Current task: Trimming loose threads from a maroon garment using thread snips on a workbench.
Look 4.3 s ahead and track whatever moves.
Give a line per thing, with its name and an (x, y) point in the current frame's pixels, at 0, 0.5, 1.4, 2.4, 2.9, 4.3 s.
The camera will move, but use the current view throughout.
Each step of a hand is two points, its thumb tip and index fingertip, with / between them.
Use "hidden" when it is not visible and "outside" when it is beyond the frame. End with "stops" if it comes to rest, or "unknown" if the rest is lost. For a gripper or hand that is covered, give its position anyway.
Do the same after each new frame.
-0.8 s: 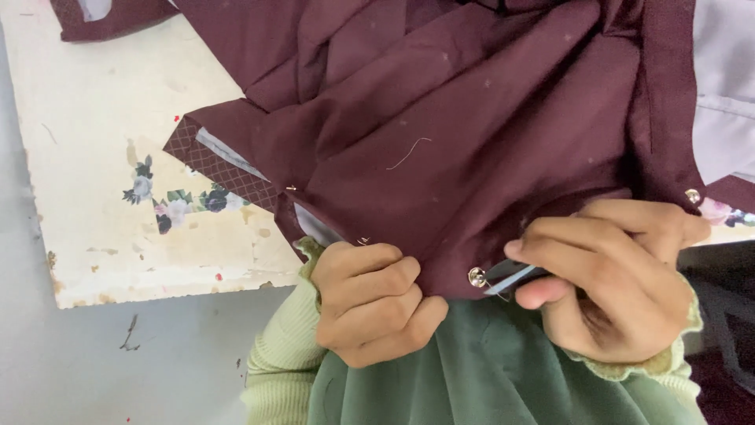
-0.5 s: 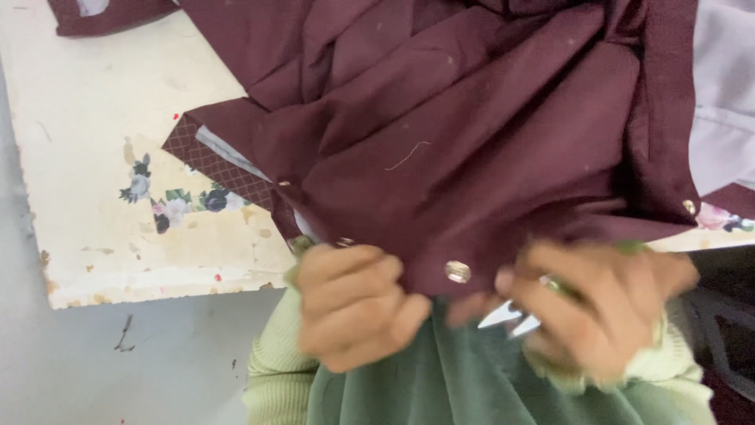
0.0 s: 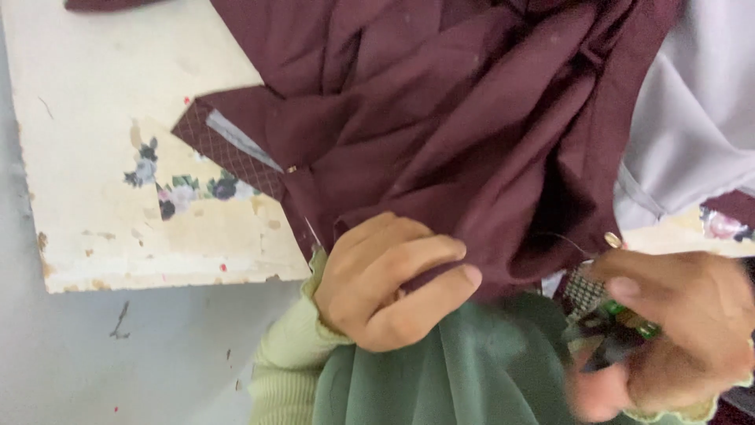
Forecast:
maroon and pale grey garment: (472, 130) (449, 135) (461, 119) (469, 122) (453, 128) (479, 123)
green-handled thread snips: (613, 331) (599, 315) (567, 279) (617, 295) (588, 361) outside
left hand: (455, 266)/(466, 271) (448, 283)/(473, 249) (401, 270)/(367, 261) (409, 263)/(365, 263) (370, 212)/(375, 223) (343, 198)/(358, 192)
right hand: (561, 356)/(602, 282) (564, 327)/(566, 289) (539, 265)/(533, 281) (561, 319)/(563, 267) (593, 386)/(587, 328) (713, 237)/(677, 219)

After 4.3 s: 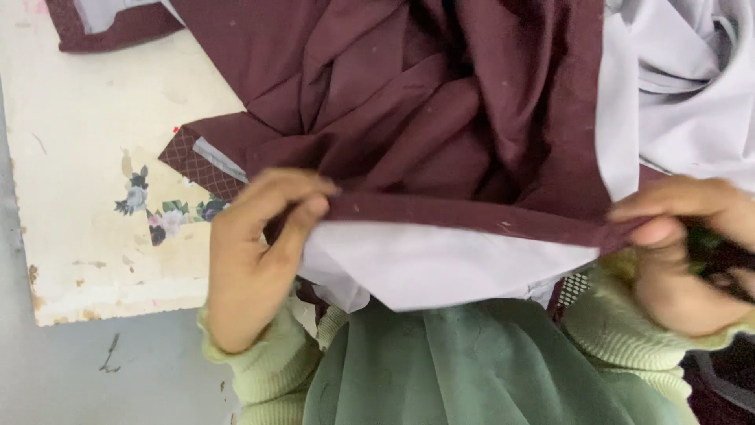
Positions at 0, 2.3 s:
left hand: (325, 207)/(339, 203) (412, 240)/(377, 289)
right hand: (653, 224)/(627, 212) (649, 276)/(655, 107)

